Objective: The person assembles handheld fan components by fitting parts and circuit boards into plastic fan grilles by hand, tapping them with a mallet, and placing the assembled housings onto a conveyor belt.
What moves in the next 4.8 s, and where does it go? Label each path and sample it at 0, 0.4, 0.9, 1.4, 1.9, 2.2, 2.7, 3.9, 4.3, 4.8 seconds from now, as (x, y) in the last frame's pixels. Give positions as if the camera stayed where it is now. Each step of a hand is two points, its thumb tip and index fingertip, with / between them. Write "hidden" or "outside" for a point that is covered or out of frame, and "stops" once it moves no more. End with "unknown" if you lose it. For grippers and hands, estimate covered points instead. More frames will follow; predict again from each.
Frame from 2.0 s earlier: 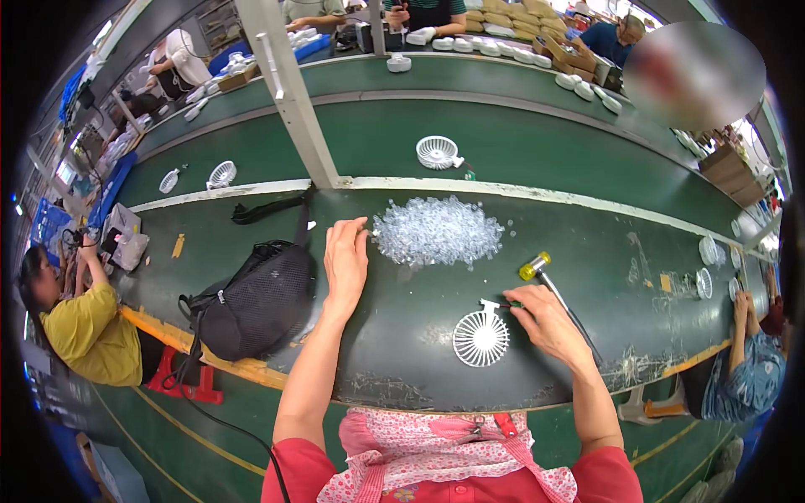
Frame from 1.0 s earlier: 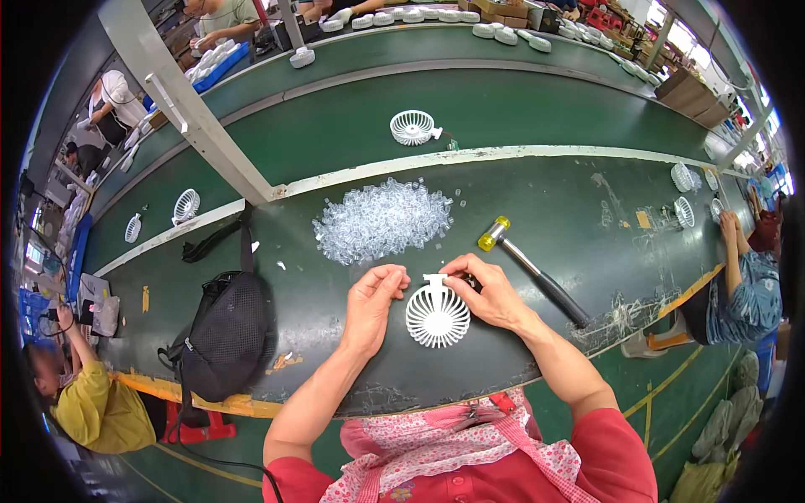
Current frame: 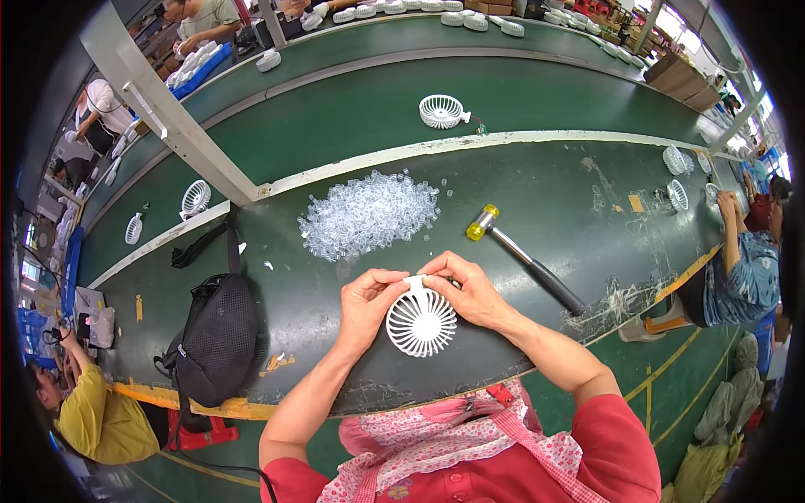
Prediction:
white round fan grille with wired circuit board: (420, 321) (419, 306) (414, 307) (413, 314) (422, 316) (441, 333) (462, 318) (458, 297) (406, 295) (403, 302)
left hand: (402, 285)/(405, 273) (395, 276)/(401, 267) (393, 277)/(394, 263) (389, 275)/(393, 262) (400, 285)/(401, 273) (409, 295)/(411, 284) (427, 304)/(429, 295) (419, 288)/(417, 269) (381, 268)/(401, 246) (391, 270)/(402, 259)
right hand: (426, 280)/(424, 272) (429, 272)/(429, 264) (427, 275)/(426, 265) (422, 282)/(422, 270) (428, 278)/(426, 269) (429, 284)/(421, 286) (452, 291)/(434, 301) (449, 259)/(433, 265) (426, 244)/(425, 235) (427, 258)/(430, 249)

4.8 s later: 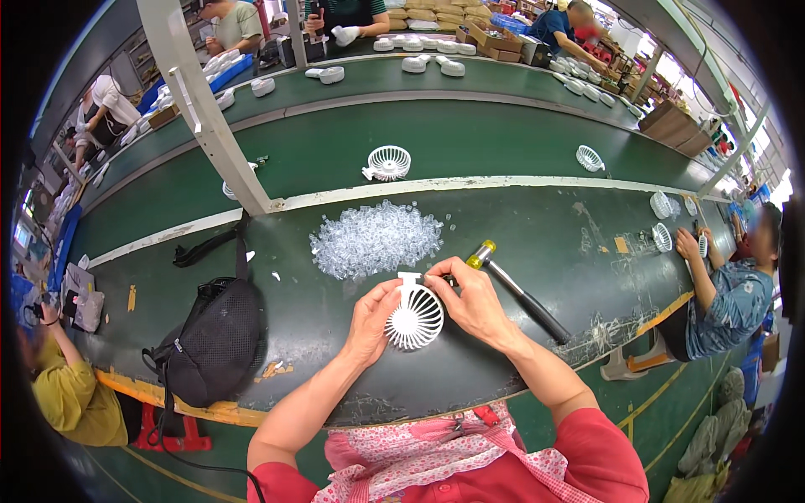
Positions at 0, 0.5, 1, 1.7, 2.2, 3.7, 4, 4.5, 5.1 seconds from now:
white round fan grille with wired circuit board: (414, 314) (439, 292) (622, 159) stops
white round fan grille with wired circuit board: (389, 162) (389, 162) (424, 154) (418, 298) (422, 331) (489, 365) (489, 334) (438, 356) (401, 314)
left hand: (396, 291)/(405, 282) (405, 295)/(412, 281) (420, 302)/(425, 292) (440, 328)/(457, 313) (440, 354)/(450, 340) (422, 335)/(416, 323) (436, 344)/(433, 306) (428, 321)/(433, 310) (432, 351)/(441, 332)
right hand: (430, 282)/(433, 274) (450, 257)/(448, 253) (433, 165)/(443, 151) (482, 296)/(480, 281) (457, 351)/(460, 315) (439, 332)/(438, 325) (451, 293)/(455, 294) (447, 320)/(449, 314) (452, 344)/(457, 339)

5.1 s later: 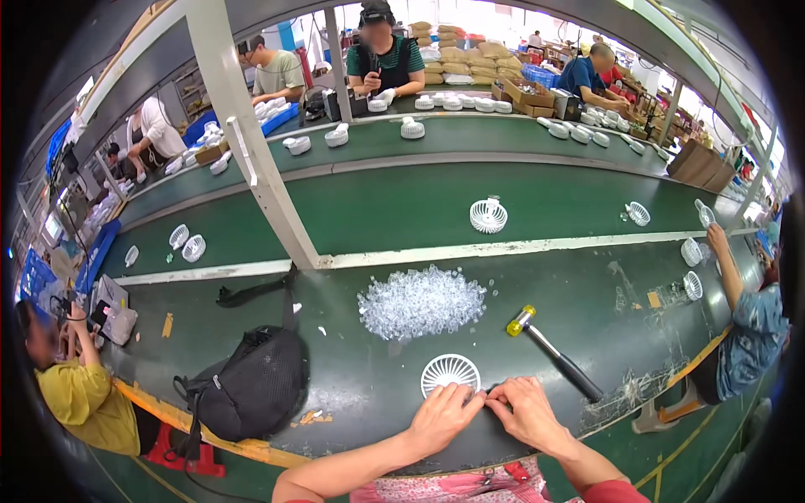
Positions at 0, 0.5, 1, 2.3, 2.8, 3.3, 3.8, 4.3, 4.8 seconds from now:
white round fan grille with wired circuit board: (450, 380) (456, 381) (454, 367) (471, 376) (482, 395) (473, 400) (465, 403) (470, 420) (476, 386)
left hand: (470, 410)/(480, 392) (479, 408)/(485, 393) (471, 387)/(478, 375) (486, 402)/(491, 383) (482, 412)/(485, 402) (472, 395)/(471, 385) (473, 399)/(475, 388) (474, 401)/(469, 391) (481, 413)/(480, 386)
right hand: (490, 404)/(495, 399) (491, 409)/(497, 406) (486, 408)/(490, 404) (504, 402)/(509, 399) (498, 409)/(499, 401) (485, 394)/(494, 390) (483, 398)/(491, 391) (489, 399)/(493, 394) (502, 366)/(502, 361)

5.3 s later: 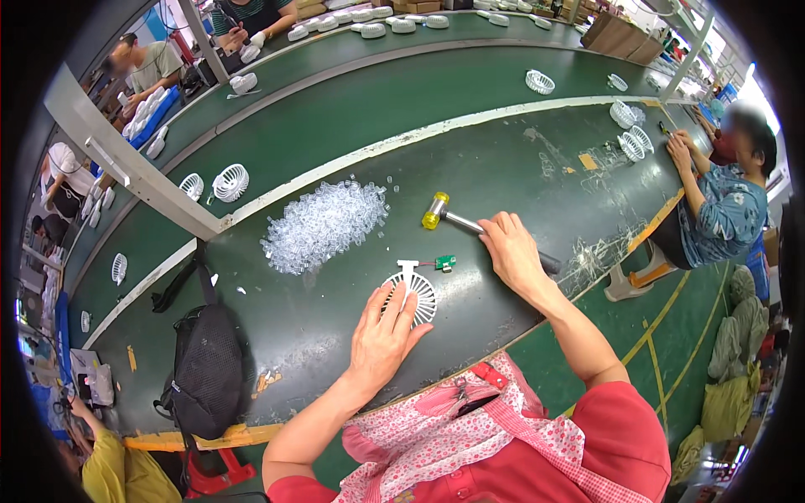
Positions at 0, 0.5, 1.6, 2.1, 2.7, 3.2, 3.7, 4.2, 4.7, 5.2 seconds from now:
white round fan grille with wired circuit board: (410, 299) (411, 301) (411, 303) (385, 291) (384, 295) (397, 307) (387, 303) (393, 300) (428, 311) (472, 107)
yellow-headed mallet with black grip: (491, 233) (491, 245) (507, 229) stops
left hand: (423, 327)/(413, 298) (406, 308)/(400, 284) (378, 240)/(375, 236) (348, 264)/(356, 261) (355, 268)/(359, 252) (370, 276)/(371, 262) (353, 264)/(355, 250) (369, 275)/(371, 264) (389, 284)/(389, 263) (406, 277)/(409, 262)
right hand: (484, 240)/(481, 222) (483, 252)/(481, 233) (424, 273)/(418, 267) (385, 264)/(383, 253) (388, 260)/(386, 251) (389, 264)/(386, 262) (391, 263)/(389, 256) (393, 261)/(391, 256) (406, 258)/(397, 262) (465, 104)/(465, 87)

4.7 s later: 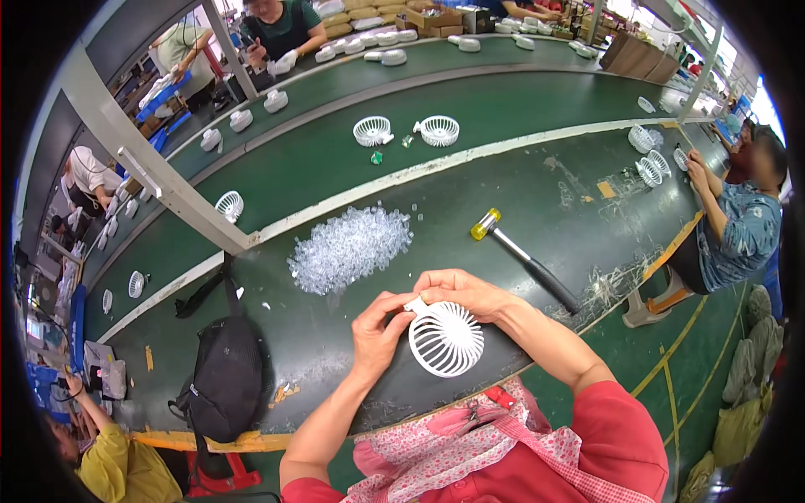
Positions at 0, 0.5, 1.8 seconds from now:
white round fan grille with wired circuit board: (445, 338) (495, 135) (537, 114)
left hand: (409, 312)/(410, 292) (425, 305)/(429, 290) (431, 309)/(436, 295)
right hand: (426, 288)/(417, 291) (488, 134)/(488, 117) (425, 144)/(426, 131)

